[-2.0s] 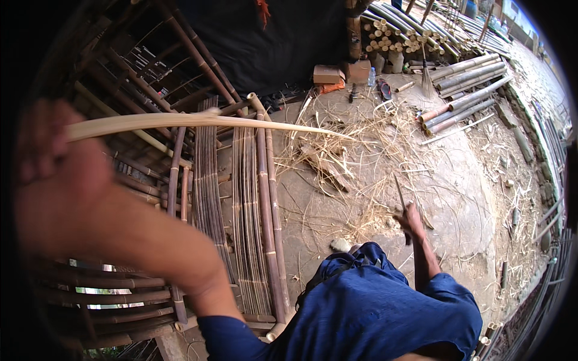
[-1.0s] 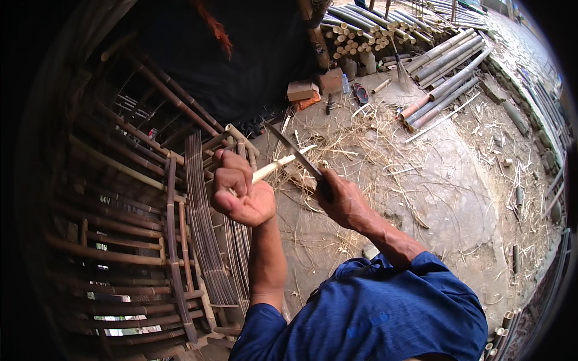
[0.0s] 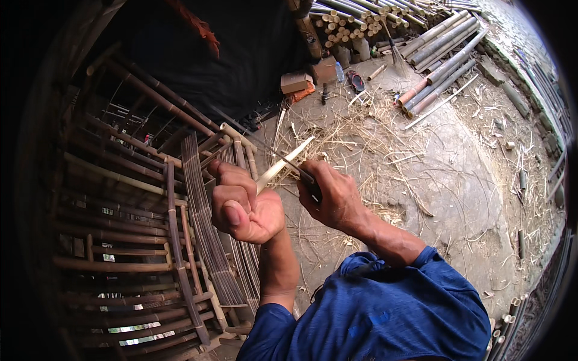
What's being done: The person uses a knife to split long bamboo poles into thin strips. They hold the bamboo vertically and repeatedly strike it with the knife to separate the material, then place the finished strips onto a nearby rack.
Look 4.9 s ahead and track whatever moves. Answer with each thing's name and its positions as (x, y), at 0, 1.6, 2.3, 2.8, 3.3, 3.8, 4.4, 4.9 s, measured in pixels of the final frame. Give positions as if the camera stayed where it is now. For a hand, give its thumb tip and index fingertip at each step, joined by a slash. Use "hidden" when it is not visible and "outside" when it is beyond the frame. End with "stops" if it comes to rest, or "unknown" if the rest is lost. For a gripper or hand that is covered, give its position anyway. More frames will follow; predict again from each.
long bamboo strip: (280, 165) (265, 284) (274, 242) (283, 214) (263, 211) (260, 212) (281, 214) (268, 197)
large knife: (280, 156) (297, 226) (277, 233) (281, 236) (269, 222) (266, 212) (288, 160) (273, 220)
left hand: (227, 206)/(248, 203) outside (280, 265)/(280, 258) (292, 251)/(287, 239) (276, 263)/(273, 252) (266, 284)/(263, 271) (258, 287)/(260, 282) (272, 237)/(277, 233)
right hand: (302, 185)/(306, 168) (284, 234)/(288, 235) (288, 241)/(296, 234) (290, 230)/(302, 224) (277, 228)/(288, 220) (273, 210)/(286, 204) (282, 174)/(284, 184) (281, 210)/(295, 200)

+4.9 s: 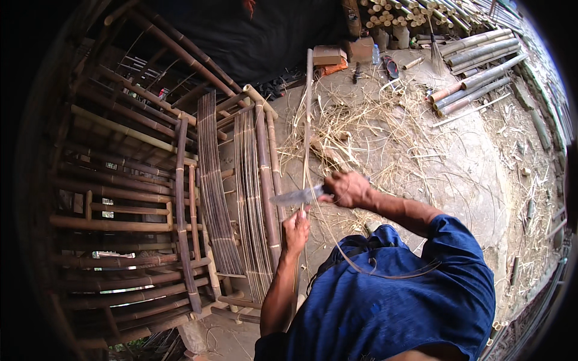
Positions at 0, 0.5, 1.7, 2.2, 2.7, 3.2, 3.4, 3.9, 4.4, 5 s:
long bamboo strip: (306, 167) (307, 189) (305, 187) (320, 181) (307, 184) (310, 193) (307, 191) (319, 183) (286, 180) (290, 193)
large knife: (307, 195) (315, 172) (338, 172) (342, 128) (312, 207) (323, 159) (316, 150) (340, 116) (285, 205) (303, 136)
left hand: (303, 215)/(308, 210) (298, 245)/(304, 241) (298, 232)/(308, 236) (282, 282)/(283, 288) (320, 223)/(316, 216) (311, 255)/(305, 239) (308, 266)/(299, 247) (290, 273)/(281, 258) (287, 212)/(292, 210) (290, 271)/(287, 257)
right hand: (320, 186)/(335, 176) (322, 179)/(338, 172) (329, 183)/(334, 190) (332, 132)/(334, 144) (322, 207)/(334, 200) (328, 176)/(340, 180) (330, 158)/(342, 166) (332, 132)/(332, 144) (300, 210)/(314, 194) (314, 148)/(329, 153)

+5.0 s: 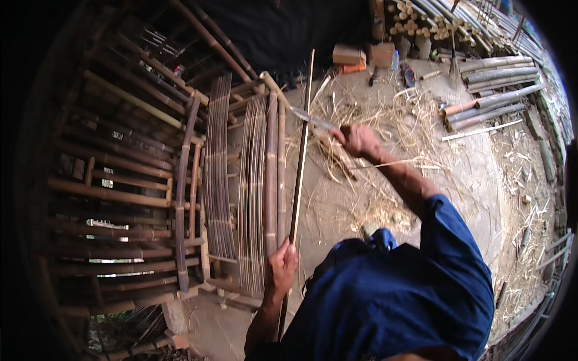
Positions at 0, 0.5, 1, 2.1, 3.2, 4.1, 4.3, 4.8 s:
long bamboo strip: (300, 176) (308, 187) (307, 183) (322, 180) (345, 177) (315, 160) (307, 173) (324, 190)
large knife: (318, 124) (333, 96) (382, 101) (336, 156) (384, 100) (314, 182) (317, 151) (352, 115)
left hand: (292, 252)/(289, 239) (287, 280)/(286, 267) (281, 276)/(286, 273) (314, 235)/(313, 236) (289, 299)/(288, 289) (309, 204)/(312, 197) (300, 225)/(305, 218) (300, 266)/(306, 261)
right hand: (328, 136)/(341, 143) (345, 109)/(355, 119) (372, 110)/(373, 126) (343, 172)/(353, 171) (385, 116)/(395, 126) (327, 173)/(338, 160) (328, 165)/(341, 158) (359, 129)/(370, 132)

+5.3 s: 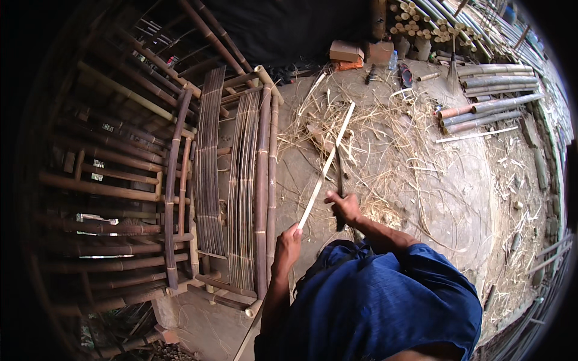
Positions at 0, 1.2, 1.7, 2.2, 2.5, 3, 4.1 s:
long bamboo strip: (315, 192) (327, 202) (343, 201) (337, 176) (326, 167) (320, 183) (327, 192)
large knife: (341, 185) (349, 157) (418, 110) (360, 136) (325, 187) (337, 159) (334, 173)
left hand: (300, 231)/(298, 229) (298, 251)/(295, 256) (262, 301)/(256, 304) (323, 209)/(324, 202) (316, 206)/(318, 202) (308, 230)/(306, 232) (313, 249)/(312, 249)
right hand: (329, 189)/(331, 198) (351, 164)/(364, 170) (413, 106)/(413, 118) (354, 141)/(353, 152) (337, 185)/(352, 181) (341, 168)/(358, 172) (350, 170)/(359, 169)

